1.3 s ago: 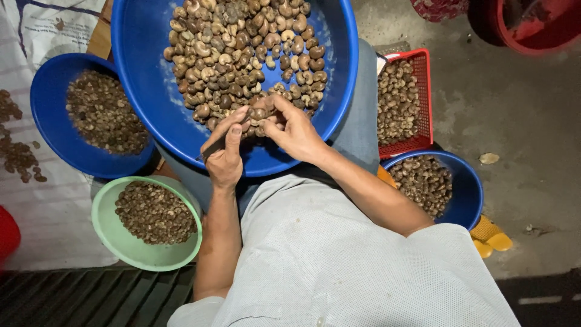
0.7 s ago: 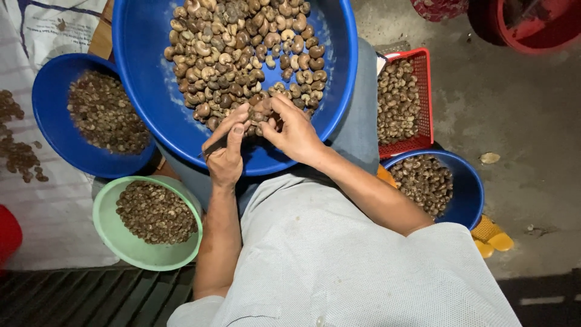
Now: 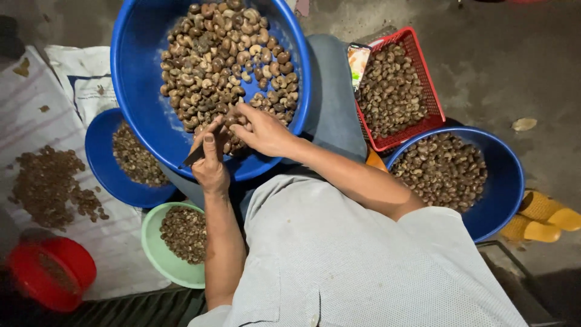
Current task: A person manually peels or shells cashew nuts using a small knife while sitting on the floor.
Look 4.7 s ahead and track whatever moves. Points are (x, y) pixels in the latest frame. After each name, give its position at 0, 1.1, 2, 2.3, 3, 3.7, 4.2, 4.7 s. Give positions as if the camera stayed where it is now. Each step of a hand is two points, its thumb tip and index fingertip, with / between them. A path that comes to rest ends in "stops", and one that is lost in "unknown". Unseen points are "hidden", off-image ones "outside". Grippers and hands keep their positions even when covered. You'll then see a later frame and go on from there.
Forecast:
small dark knife: (198, 152) (217, 163) (216, 163) (217, 166) (213, 162) (215, 169) (217, 167) (212, 168)
brown cashew nut: (231, 121) (238, 140) (237, 137) (238, 138) (237, 135) (239, 138) (240, 132) (237, 138)
left hand: (207, 136)/(215, 123) (226, 150)/(229, 133) (223, 150)/(226, 135) (224, 154)/(231, 137) (221, 149)/(223, 134) (222, 158)/(230, 138) (227, 155)/(231, 139) (220, 157)/(224, 139)
right hand: (237, 128)/(235, 119) (246, 141)/(252, 139) (244, 143)/(247, 138) (244, 142)/(248, 137) (243, 143)/(247, 138) (243, 142)/(248, 140) (248, 136)/(240, 124) (246, 141)/(242, 134)

